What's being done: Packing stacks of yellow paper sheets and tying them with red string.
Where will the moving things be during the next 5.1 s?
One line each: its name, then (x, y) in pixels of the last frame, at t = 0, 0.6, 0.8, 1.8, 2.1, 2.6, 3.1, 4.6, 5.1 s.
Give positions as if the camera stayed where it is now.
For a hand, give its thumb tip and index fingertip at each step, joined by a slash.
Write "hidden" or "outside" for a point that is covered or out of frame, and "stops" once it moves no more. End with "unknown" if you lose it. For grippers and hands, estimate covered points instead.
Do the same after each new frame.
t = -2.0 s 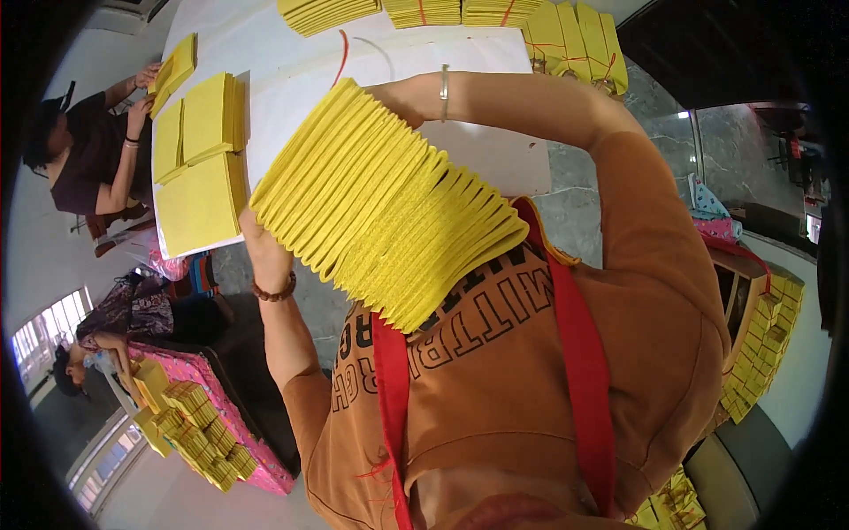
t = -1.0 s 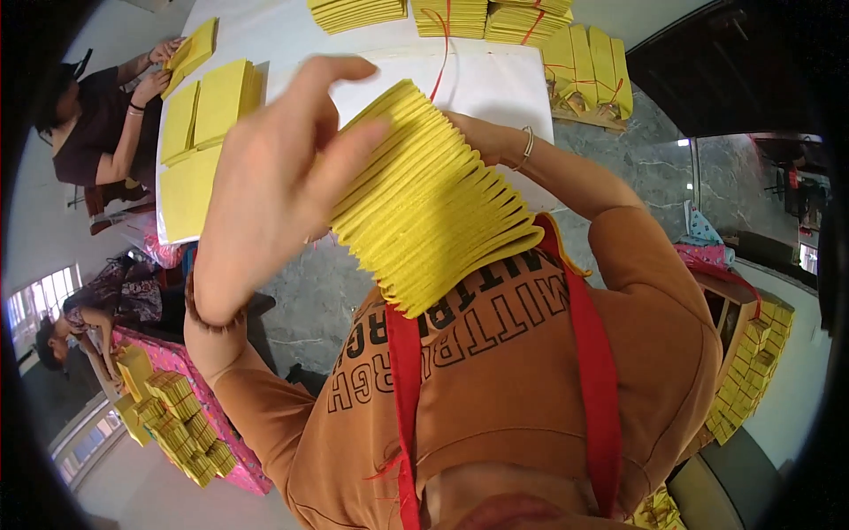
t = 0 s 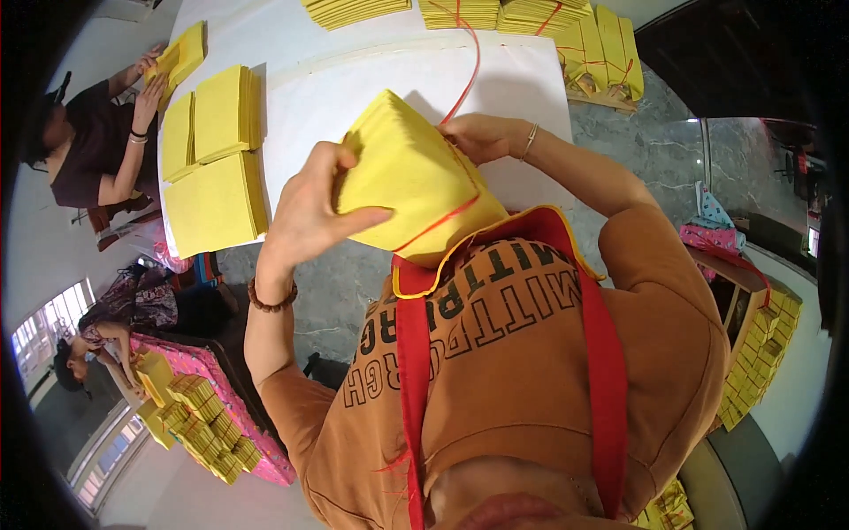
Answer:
thick bundle of folded yellow paper: (414, 179) (369, 146) (375, 143) (399, 151) (403, 146) (395, 134) (383, 146) (480, 144) (437, 129)
red string: (444, 219) (363, 148) (368, 144) (399, 151) (409, 146) (401, 109) (386, 136) (480, 147) (437, 101)
left hand: (382, 214)/(348, 172) (313, 167)/(318, 167) (318, 160)/(322, 164) (359, 154)/(331, 162) (341, 159)/(327, 149) (474, 149)/(481, 128) (490, 156)/(509, 106) (399, 129)/(420, 128) (343, 156)/(380, 143)
right hand: (428, 129)/(416, 148) (457, 109)/(438, 120) (465, 127)/(450, 138) (455, 129)/(445, 138) (444, 118)/(438, 129) (431, 120)/(425, 118) (420, 115)/(413, 113) (569, 123)/(554, 147) (501, 79)/(496, 103)

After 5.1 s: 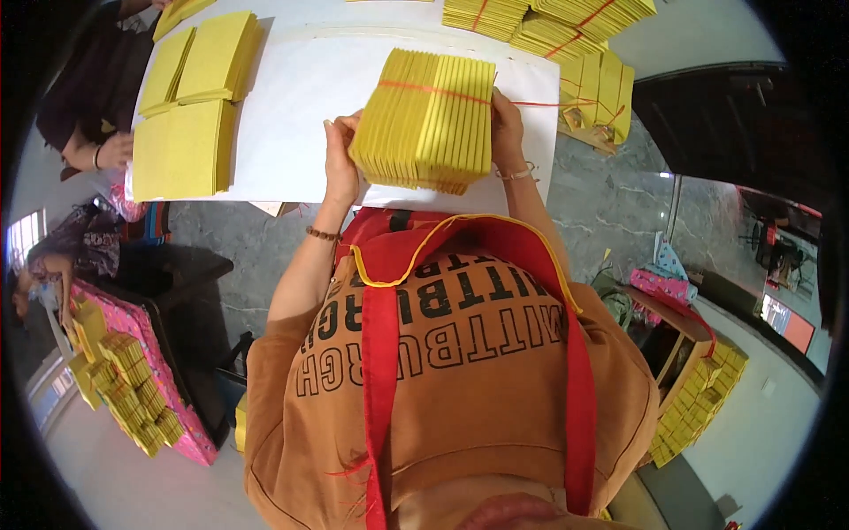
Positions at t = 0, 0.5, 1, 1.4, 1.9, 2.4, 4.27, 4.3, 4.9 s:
thick bundle of folded yellow paper: (424, 119) (436, 136) (439, 129) (435, 130) (437, 128) (435, 127) (412, 140) (413, 139) (421, 132)
red string: (432, 91) (432, 119) (428, 111) (424, 109) (425, 109) (422, 113) (418, 124) (418, 125) (427, 105)
left hand: (325, 124)/(364, 120) (377, 134)/(366, 115) (421, 175)/(446, 154) (429, 183)/(457, 162) (438, 183)/(465, 163) (438, 178)/(463, 167) (403, 79)/(399, 99) (400, 81)/(396, 101) (438, 112)/(422, 118)
right hand: (501, 86)/(488, 108) (507, 84)/(485, 102) (497, 80)/(479, 102) (499, 76)/(478, 97) (497, 76)/(476, 100) (498, 75)/(477, 98) (415, 82)/(417, 98) (417, 83)/(419, 100) (433, 90)/(425, 93)

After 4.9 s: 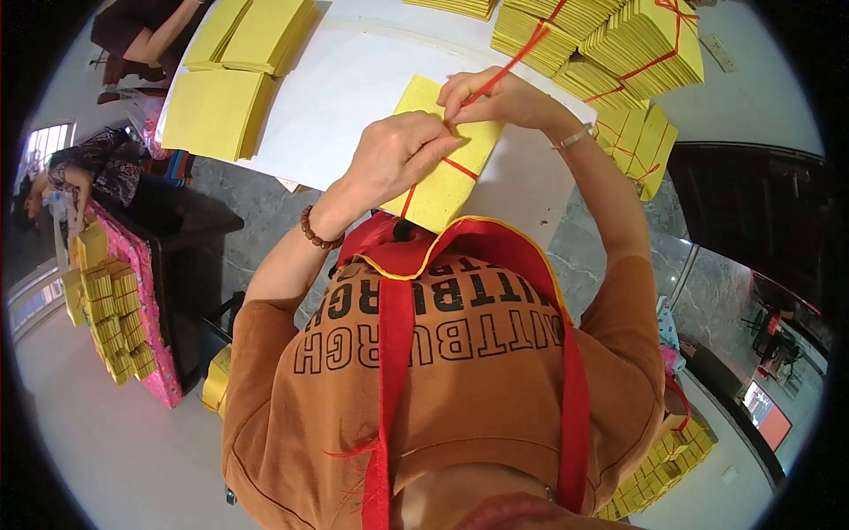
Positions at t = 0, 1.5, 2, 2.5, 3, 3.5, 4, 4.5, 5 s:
red string: (450, 130) (441, 135) (437, 137) (437, 142) (452, 148) (441, 139) stops
left hand: (456, 141)/(442, 142) (426, 136)/(433, 126) (425, 120)/(432, 104) (444, 100)/(446, 97) (445, 127)/(438, 129) (441, 118)/(441, 116) (443, 121)/(445, 115) (442, 117)/(446, 110) (445, 106)/(442, 103)
right hand: (460, 117)/(451, 117) (476, 108)/(493, 109) (459, 121)/(460, 122) (453, 127)/(453, 118) (461, 120)/(466, 118) (467, 126)/(462, 119) (471, 116)/(471, 113) (459, 108)/(458, 102) (460, 106)/(465, 99)

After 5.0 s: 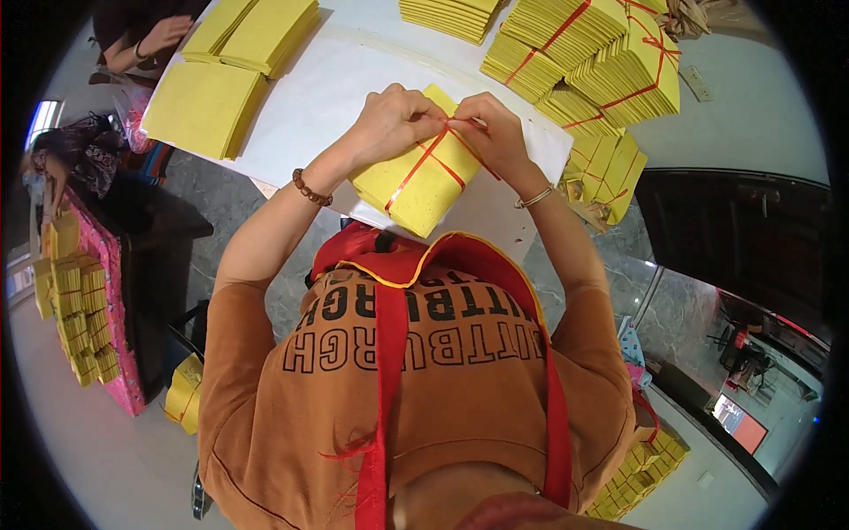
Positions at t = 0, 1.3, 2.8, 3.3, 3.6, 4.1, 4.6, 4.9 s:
thick bundle of folded yellow paper: (421, 166) (429, 159) (428, 134) (426, 134) (427, 130) (425, 135) (421, 133) (423, 143)
red string: (430, 150) (438, 146) (426, 134) (425, 133) (427, 130) (423, 134) (420, 133) (421, 141)
left hand: (438, 123)/(434, 120) (381, 122)/(410, 125) (350, 95)/(376, 68) (402, 102)/(383, 63) (407, 104)/(388, 65) (379, 77)/(391, 61) (407, 55)/(421, 54) (411, 82)/(428, 84)
right hand: (452, 124)/(458, 118) (490, 147)/(485, 126) (506, 137)/(496, 106) (477, 118)/(499, 89) (450, 118)/(498, 80) (485, 123)/(493, 96) (469, 118)/(477, 92) (461, 113)/(455, 85)

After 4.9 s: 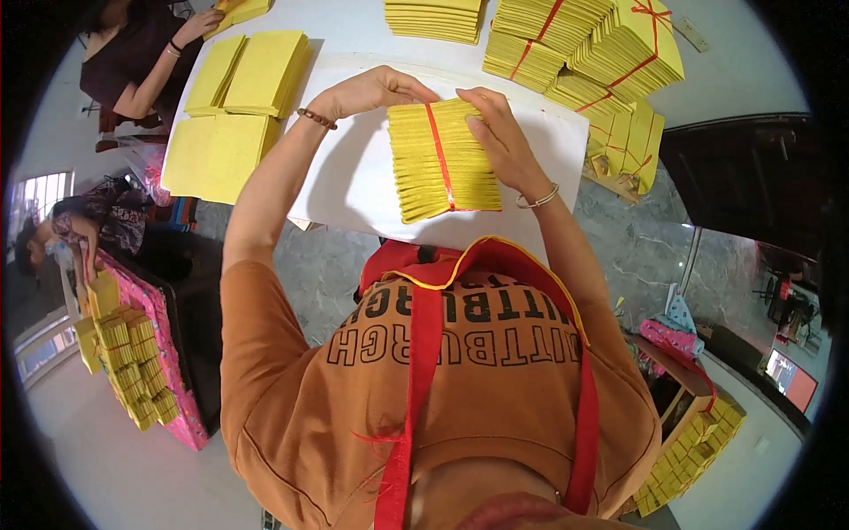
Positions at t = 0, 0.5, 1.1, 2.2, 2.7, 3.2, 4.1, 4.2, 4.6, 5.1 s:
thick bundle of folded yellow paper: (443, 158) (447, 166) (448, 166) (449, 143) (450, 138) (446, 110) (452, 106) (475, 84) outside outside
red string: (440, 156) (443, 158) (450, 163) (452, 154) (453, 144) (445, 87) (456, 83) (489, 54) outside outside
left hand: (417, 99)/(434, 97) (424, 109)/(434, 107) (398, 109)/(412, 104) (377, 132)/(414, 114) (383, 128)/(412, 119) (377, 80)/(420, 81) (381, 105)/(417, 91) (386, 81)/(420, 67) unknown
right hand: (473, 122)/(462, 95) (473, 124)/(452, 110) (499, 129)/(489, 104) (497, 148)/(485, 118) (494, 145)/(482, 127) (489, 101)/(466, 104) (522, 109)/(485, 91) (576, 96)/(530, 59) unknown

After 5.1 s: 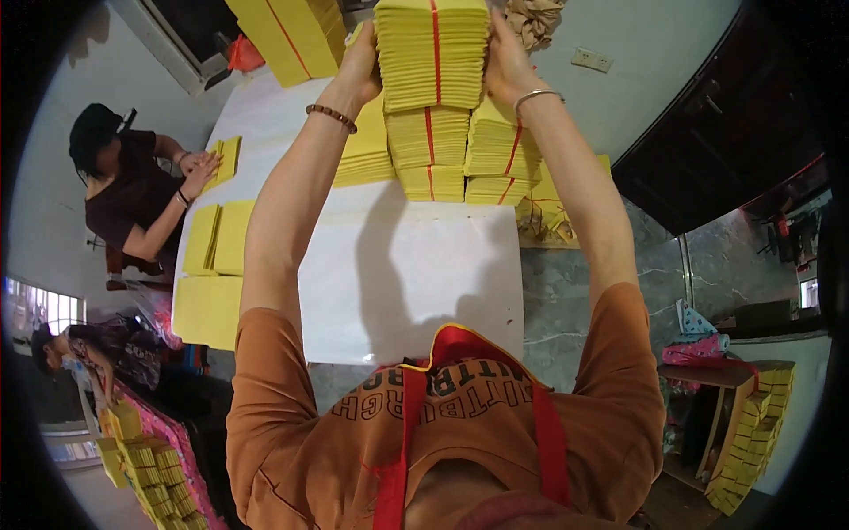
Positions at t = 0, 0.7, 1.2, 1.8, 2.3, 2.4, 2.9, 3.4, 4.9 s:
thinner stack of yellow paper sheets: (363, 159) (363, 159) (345, 154) (340, 163) (330, 270) (339, 293) (347, 286) (319, 281) (321, 288)
left hand: (376, 17)/(406, 25) (324, 245)/(331, 244) (331, 151)/(336, 163) (344, 162)/(353, 170) (345, 302)/(330, 249) (357, 325)/(332, 262) (362, 308)/(339, 258) (354, 298)/(314, 258) (333, 283)/(311, 253)
right hand: (492, 4)/(457, 6) (507, 280)/(502, 275) (379, 148)/(419, 153) (381, 170)/(408, 172) (394, 301)/(416, 231) (395, 319)/(411, 250) (398, 303)/(401, 265) (400, 306)/(396, 264) (367, 280)/(363, 254)

